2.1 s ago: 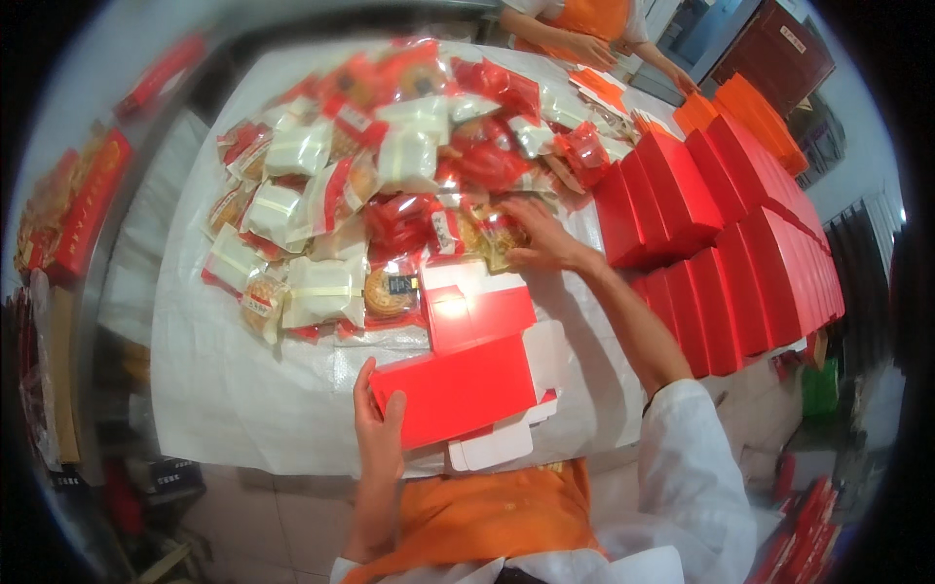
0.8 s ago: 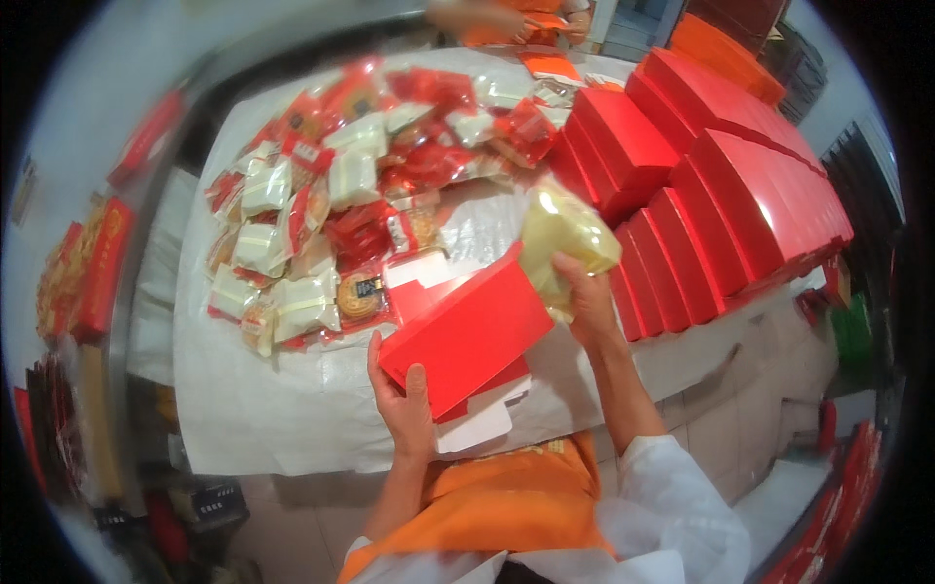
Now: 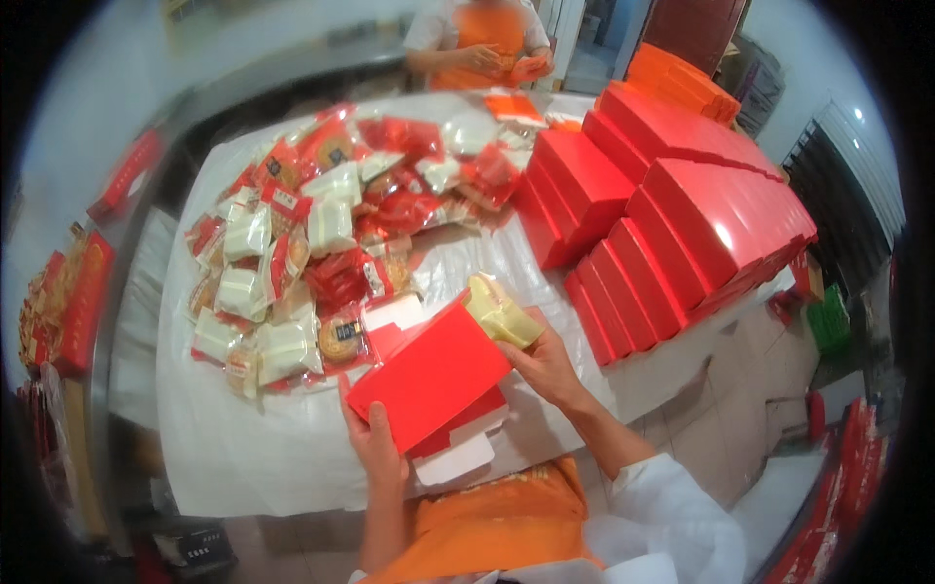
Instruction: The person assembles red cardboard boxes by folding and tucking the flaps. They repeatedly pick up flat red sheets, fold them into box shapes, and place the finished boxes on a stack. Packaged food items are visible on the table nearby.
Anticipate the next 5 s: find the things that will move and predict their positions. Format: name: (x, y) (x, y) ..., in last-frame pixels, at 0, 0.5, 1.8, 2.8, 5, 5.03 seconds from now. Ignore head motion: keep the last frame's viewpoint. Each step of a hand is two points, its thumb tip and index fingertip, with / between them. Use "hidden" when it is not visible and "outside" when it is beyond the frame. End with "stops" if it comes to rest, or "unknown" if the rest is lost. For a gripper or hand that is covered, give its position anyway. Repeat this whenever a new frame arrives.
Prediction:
red cardboard box: (431, 377) (440, 391) (500, 516) (502, 508) (537, 419) (540, 404)
left hand: (376, 405)/(346, 381) (381, 421)/(351, 398) (466, 473)/(475, 474) (507, 476)/(480, 454) (439, 431)/(441, 402) (436, 434)/(436, 403)
right hand: (503, 343)/(505, 315) (508, 382)/(499, 336) (518, 462)/(517, 467) (524, 466)/(522, 448) (588, 376)/(567, 361) (599, 362)/(578, 348)

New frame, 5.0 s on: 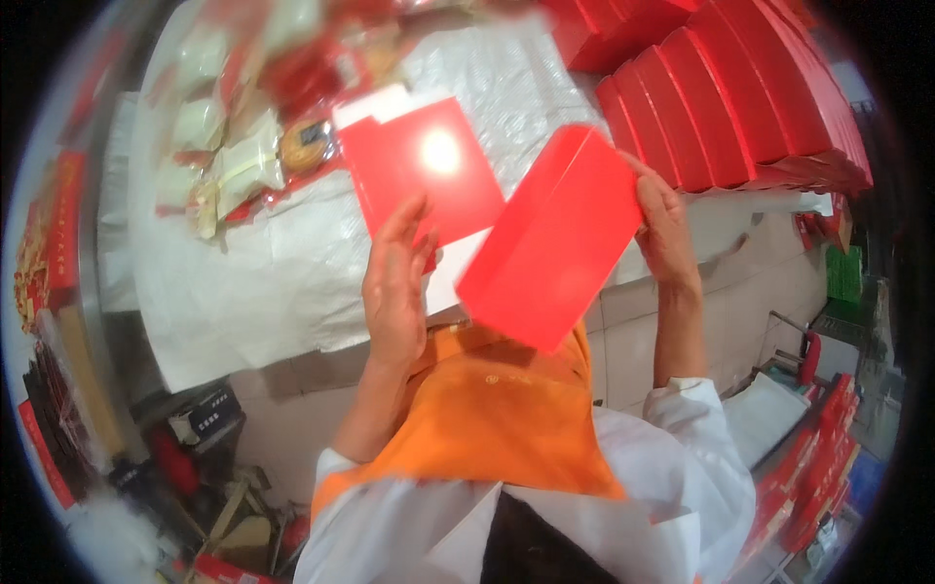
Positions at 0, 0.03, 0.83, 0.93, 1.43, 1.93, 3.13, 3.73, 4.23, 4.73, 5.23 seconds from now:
red cardboard box: (552, 237) (557, 218) (505, 14) outside outside stops
red cardboard box: (421, 172) (421, 172) (421, 172) (421, 172) (413, 186) (410, 178) (452, 136) (499, 217) (502, 302) (501, 365) (492, 351)
left hand: (416, 240)/(425, 202) (411, 245)/(418, 202) (295, 168)/(317, 132) (318, 181)/(338, 150) (388, 221)/(346, 200) (399, 207)/(362, 186) (366, 190)/(399, 200) (497, 251)/(472, 218) (500, 317)/(428, 250) (465, 325)/(462, 286) (470, 321)/(452, 295)
right hand: (626, 194)/(599, 169) (642, 180)/(615, 156) (592, 75)/(559, 62) (628, 2)/outside (464, 208)/(465, 155) (438, 244)/(428, 186) (567, 213)/(529, 195) (497, 290)/(481, 271) (585, 266)/(576, 221) (531, 309)/(511, 278) (520, 314)/(509, 282)

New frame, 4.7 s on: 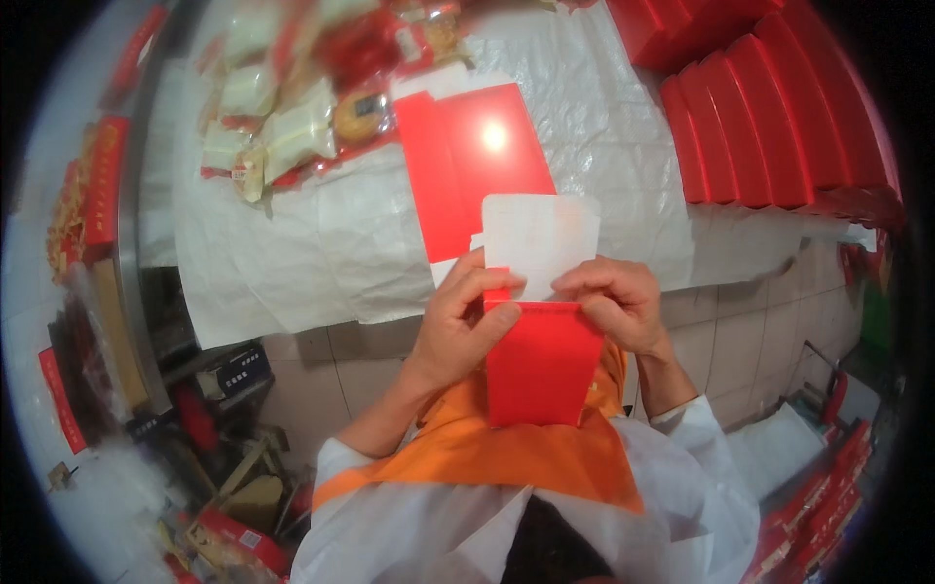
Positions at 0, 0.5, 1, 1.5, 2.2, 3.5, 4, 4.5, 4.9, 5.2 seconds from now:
red cardboard box: (541, 358) (534, 342) (531, 344) (528, 343) (409, 171) (438, 149) (437, 134) (447, 141) (473, 144) (435, 141)
red-wrapped mooncake: hidden hidden hidden hidden outside (592, 88) (589, 80) (613, 108) (623, 126) (551, 68)
left hand: (509, 313)/(511, 272) (516, 309)/(500, 280) (504, 291)/(507, 271) (515, 305)/(503, 287) (337, 208)/(346, 192) (349, 197)/(341, 178) (347, 189)/(338, 165) (353, 185)/(348, 159) (373, 180)/(366, 154) (352, 187)/(350, 161)
right hand: (578, 305)/(561, 271) (566, 308)/(559, 274) (572, 278)/(556, 269) (569, 288)/(555, 292) outside (660, 62)/(619, 60) (634, 63)/(603, 48) (636, 95)/(614, 69) (610, 108)/(582, 66) (603, 117)/(587, 83)

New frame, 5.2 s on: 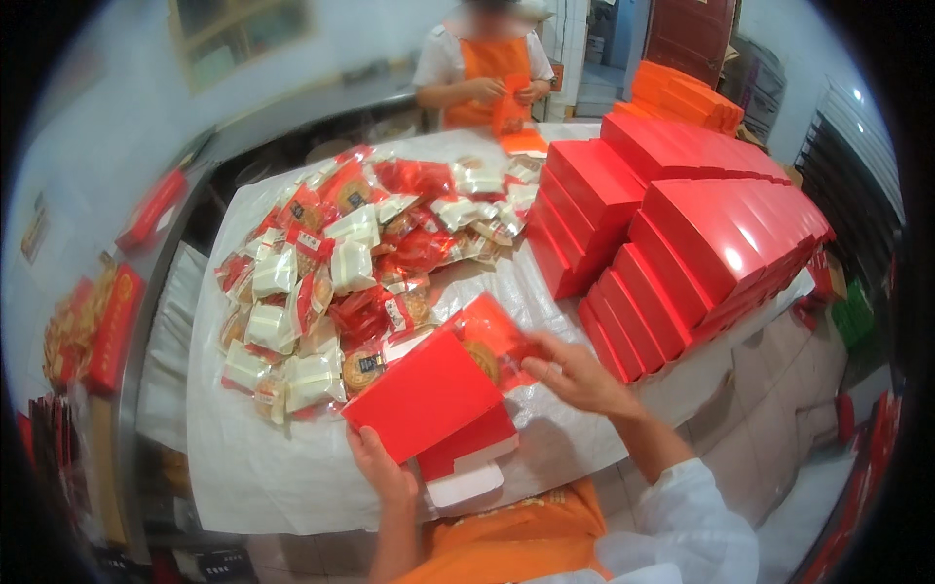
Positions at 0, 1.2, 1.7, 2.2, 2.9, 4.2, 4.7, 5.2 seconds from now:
red cardboard box: (424, 397) (506, 526) (507, 517) (508, 518) (507, 520) (602, 161) stops
red cardboard box: (467, 441) (467, 441) (467, 441) (467, 441) (467, 441) (467, 441) (467, 441) (442, 387)
stack of flat red box sheets: (467, 447) (467, 447) (467, 447) (467, 447) (467, 447) (467, 447) (467, 447) (443, 392)
left hand: (366, 427)/(361, 407) (475, 495)/(485, 495) (493, 497)/(480, 483) (491, 485)/(490, 478) (496, 503)/(489, 489) (388, 446)/(394, 438) (370, 556)/(372, 552) (375, 575)/(378, 577)
right hand: (526, 366)/(514, 344) (527, 481)/(532, 483) (528, 486)/(529, 463) (532, 467)/(522, 470) (536, 488)/(519, 482) (590, 194)/(574, 186) (564, 374)/(556, 359) (509, 456)/(512, 424)

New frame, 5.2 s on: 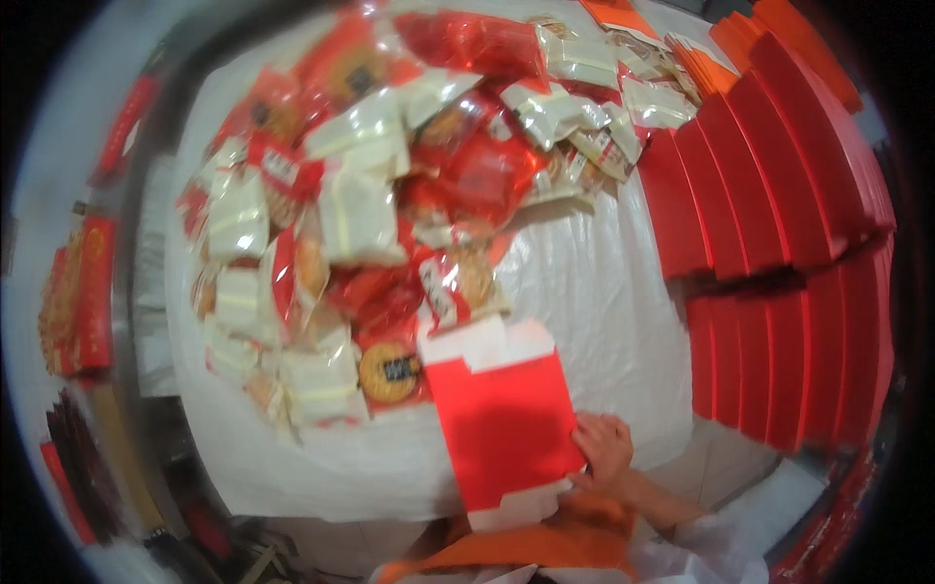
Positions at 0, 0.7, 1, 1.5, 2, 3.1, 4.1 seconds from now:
red cardboard box: (504, 423) (492, 418) (495, 426) (439, 431) (441, 419) stops
stack of flat red box sheets: (504, 429) (490, 425) (492, 434) (436, 441) (437, 429) (435, 438) (434, 439)
red-wrapped mooncake: (375, 296) (375, 296) (375, 296) (375, 296) (375, 296) (271, 259) (251, 327)
left hand: (401, 529)/(404, 528) (371, 504)/(374, 503) (344, 531)/(348, 531) (409, 445)/(387, 411) (423, 447)/(389, 408) (258, 255)/(248, 237) (408, 435)/(385, 393)
right hand: (564, 468)/(574, 432) (563, 441)/(576, 400) (546, 434)/(574, 395) (466, 459)/(504, 434) (481, 441)/(511, 409) (488, 442)/(515, 409) (473, 446)/(494, 413)

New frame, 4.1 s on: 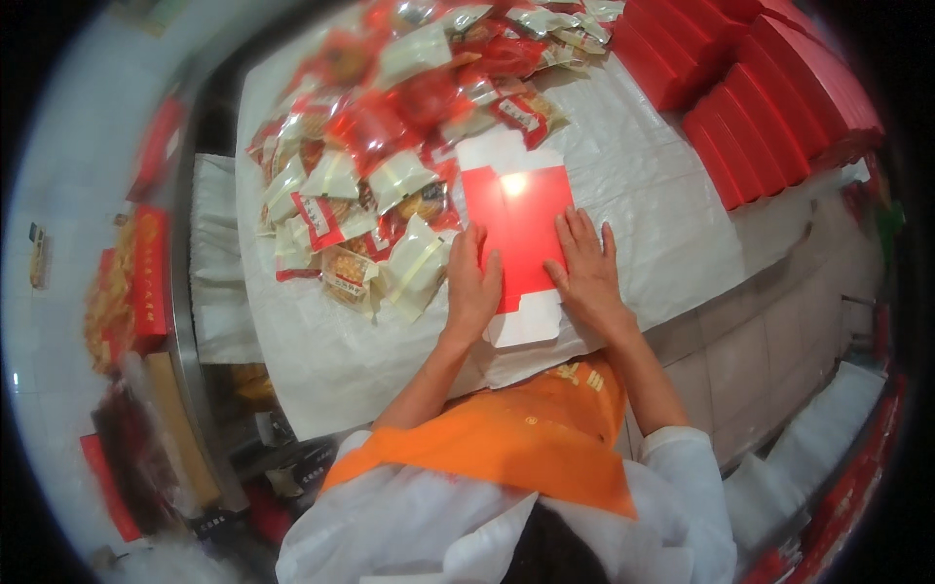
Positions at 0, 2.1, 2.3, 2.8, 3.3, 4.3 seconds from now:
red cardboard box: (519, 234) (627, 220) (643, 219) (623, 226) (595, 291) (536, 326)
stack of flat red box sheets: (519, 239) (517, 244) (522, 249) (518, 215) (498, 217) (498, 217)
left hand: (494, 252)/(469, 220) (538, 256)/(530, 258) (540, 269)/(522, 226) (520, 212)/(475, 171) (599, 308)/(564, 243) (524, 341)/(501, 293)
right hand: (553, 262)/(564, 217) (636, 284)/(626, 276) (644, 275)/(632, 270) (641, 298)/(641, 276) (561, 348)/(561, 323) (622, 384)/(621, 347)

